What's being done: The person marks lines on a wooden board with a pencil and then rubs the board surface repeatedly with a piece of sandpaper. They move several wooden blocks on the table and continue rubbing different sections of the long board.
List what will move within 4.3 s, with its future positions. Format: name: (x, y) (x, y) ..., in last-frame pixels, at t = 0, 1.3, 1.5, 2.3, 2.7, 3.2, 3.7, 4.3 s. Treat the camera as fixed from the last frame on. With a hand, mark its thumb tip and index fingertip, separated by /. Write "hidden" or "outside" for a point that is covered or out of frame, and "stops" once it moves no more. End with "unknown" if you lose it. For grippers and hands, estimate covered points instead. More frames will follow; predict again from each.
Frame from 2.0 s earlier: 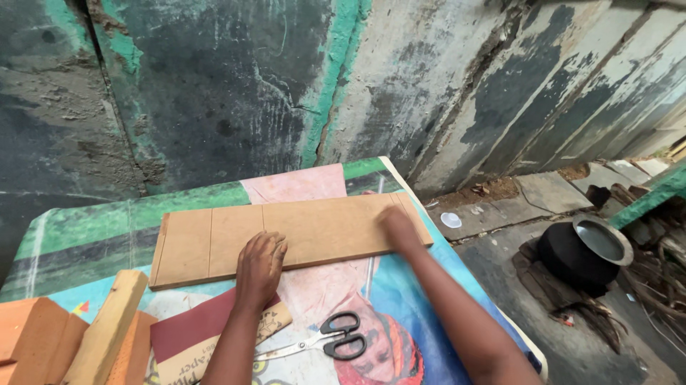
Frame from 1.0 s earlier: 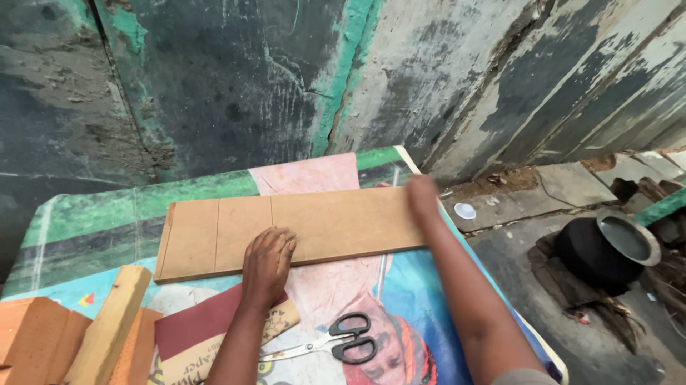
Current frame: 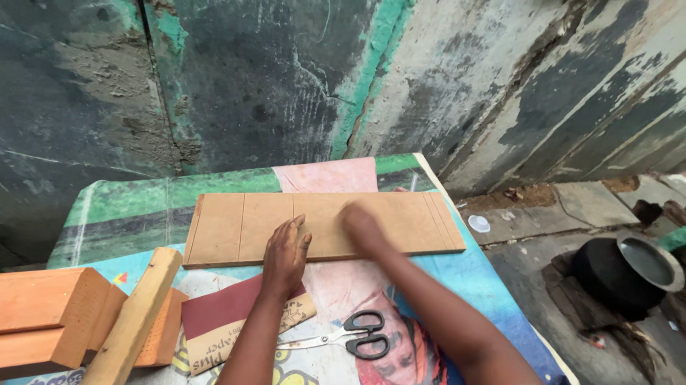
maroon and tan sandpaper sheet: (234, 319) (234, 319) (234, 319) (233, 333) (230, 330) (232, 341) (197, 350) (230, 318)
left hand: (308, 233)/(302, 217) (231, 256)/(233, 251) (234, 253)/(230, 251) (277, 274)/(278, 271) (272, 260)/(273, 255) (212, 241)/(209, 242) (282, 246)/(281, 233) (210, 221)/(213, 221)
right hand: (346, 223)/(343, 221) (345, 216)/(341, 206) stops

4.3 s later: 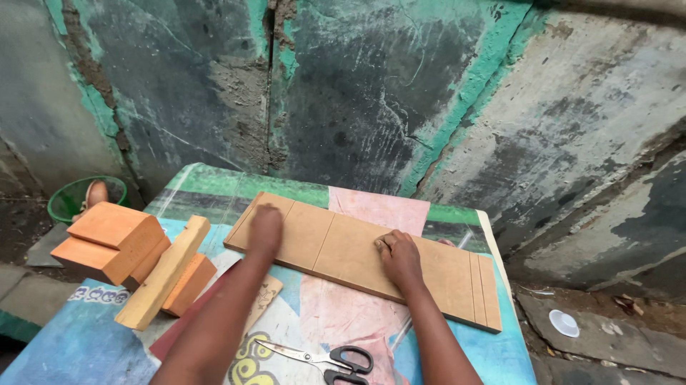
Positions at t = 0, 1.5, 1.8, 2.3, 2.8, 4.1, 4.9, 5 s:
maroon and tan sandpaper sheet: (255, 305) (285, 344) (276, 334) (275, 334) (290, 349) (268, 361) stops
left hand: (271, 219)/(274, 220) (350, 239)/(352, 241) (289, 202)/(289, 205) (292, 205)/(293, 206) (363, 239)/(364, 239) (280, 231)/(281, 229) (282, 247)/(283, 248) (325, 264)/(326, 264)

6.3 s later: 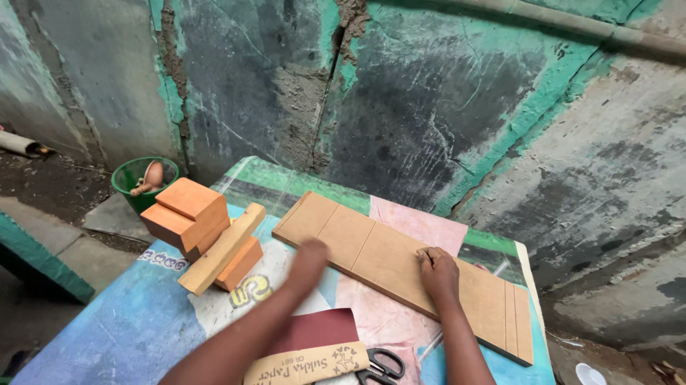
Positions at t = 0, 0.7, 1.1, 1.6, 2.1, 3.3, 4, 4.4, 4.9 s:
long wooden board: (396, 266) (396, 269) (394, 268) (395, 264) (393, 261) (409, 256) (429, 264) stops
maroon and tan sandpaper sheet: (308, 348) (308, 348) (308, 348) (319, 346) (316, 344) (303, 334) stops
small sandpaper piece: hidden hidden hidden (356, 259) (363, 260) (446, 254) (459, 276) (445, 281) (444, 286)
left hand: (320, 257)/(321, 257) (307, 252)/(308, 252) (288, 244)/(288, 249) (352, 246)/(358, 255) (360, 254)/(364, 256) (315, 235)/(305, 224) (328, 289)/(327, 248) (331, 292)/(328, 249) (329, 290)/(330, 245)
right hand: (420, 252)/(421, 254) (420, 254)/(422, 255) (419, 252)/(420, 253) (420, 255)/(420, 255) (371, 261)/(371, 251) (448, 257)/(450, 257) (455, 279)/(452, 271) (440, 282)/(443, 276) (441, 298)/(439, 280)

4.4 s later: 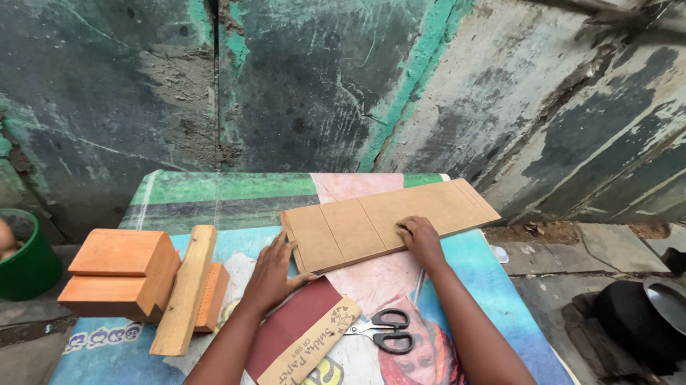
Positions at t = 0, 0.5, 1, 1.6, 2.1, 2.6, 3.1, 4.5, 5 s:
long wooden board: (388, 221) (388, 221) (388, 221) (382, 220) (361, 224) (368, 224) stops
maroon and tan sandpaper sheet: (300, 335) (300, 335) (300, 335) (300, 335) (297, 355) outside (292, 384) (293, 369) (293, 369)
small sandpaper piece: (403, 229) (405, 233) (406, 233) (463, 228) (420, 222) (427, 227) (396, 232) (362, 276) hidden
left hand: (313, 281)/(291, 242) (310, 280)/(292, 236) (301, 258)/(283, 232) (288, 210)/(274, 201) (285, 252)/(262, 239) (344, 355)/(335, 338) (330, 341)/(320, 300) (317, 321)/(310, 317) (316, 319)/(309, 315)
right hand: (400, 232)/(400, 225) (406, 244)/(398, 230) (405, 251)/(398, 230) (466, 223)/(467, 227) (423, 219)/(420, 216) (433, 224)/(430, 219) (392, 241)/(391, 226) (372, 271)/(368, 264) (371, 277)/(362, 273)

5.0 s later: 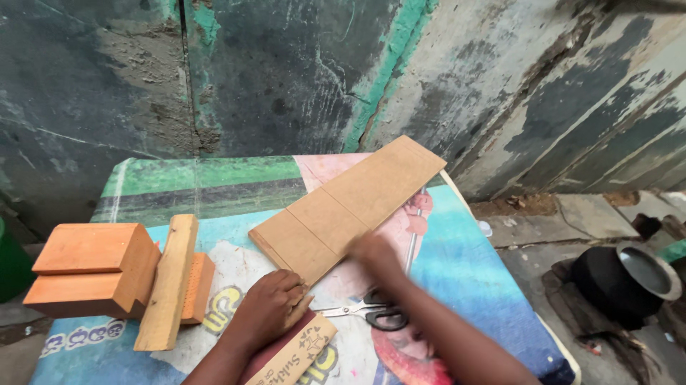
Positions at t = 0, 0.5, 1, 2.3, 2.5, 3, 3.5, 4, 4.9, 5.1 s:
small sandpaper piece: hidden hidden hidden (314, 269) (373, 208) (380, 201) (353, 202) hidden hidden (278, 222)
right hand: (361, 255)/(352, 252) (371, 235)/(364, 234) (372, 232)/(364, 232) (329, 278)/(323, 277) (372, 211)/(367, 210) (373, 205)/(370, 205) (352, 216)/(347, 215) (326, 220)/(317, 216) (308, 206)/(307, 205) (283, 227)/(278, 227)

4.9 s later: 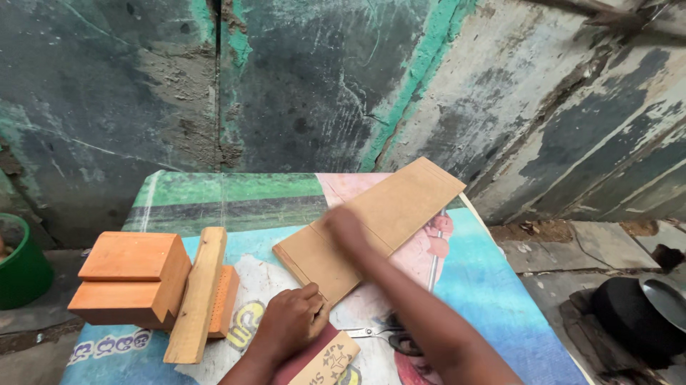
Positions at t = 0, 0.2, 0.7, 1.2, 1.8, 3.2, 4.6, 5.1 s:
small sandpaper piece: hidden (300, 238) (326, 227) (350, 217) hidden hidden (374, 221) (349, 231)
right hand: (328, 223)/(327, 222) (304, 243)/(299, 242) (321, 229)/(315, 227) (354, 223)/(346, 222) (363, 246)/(355, 242) (398, 250)/(389, 247) (380, 228)/(375, 227) (359, 233)/(354, 232)

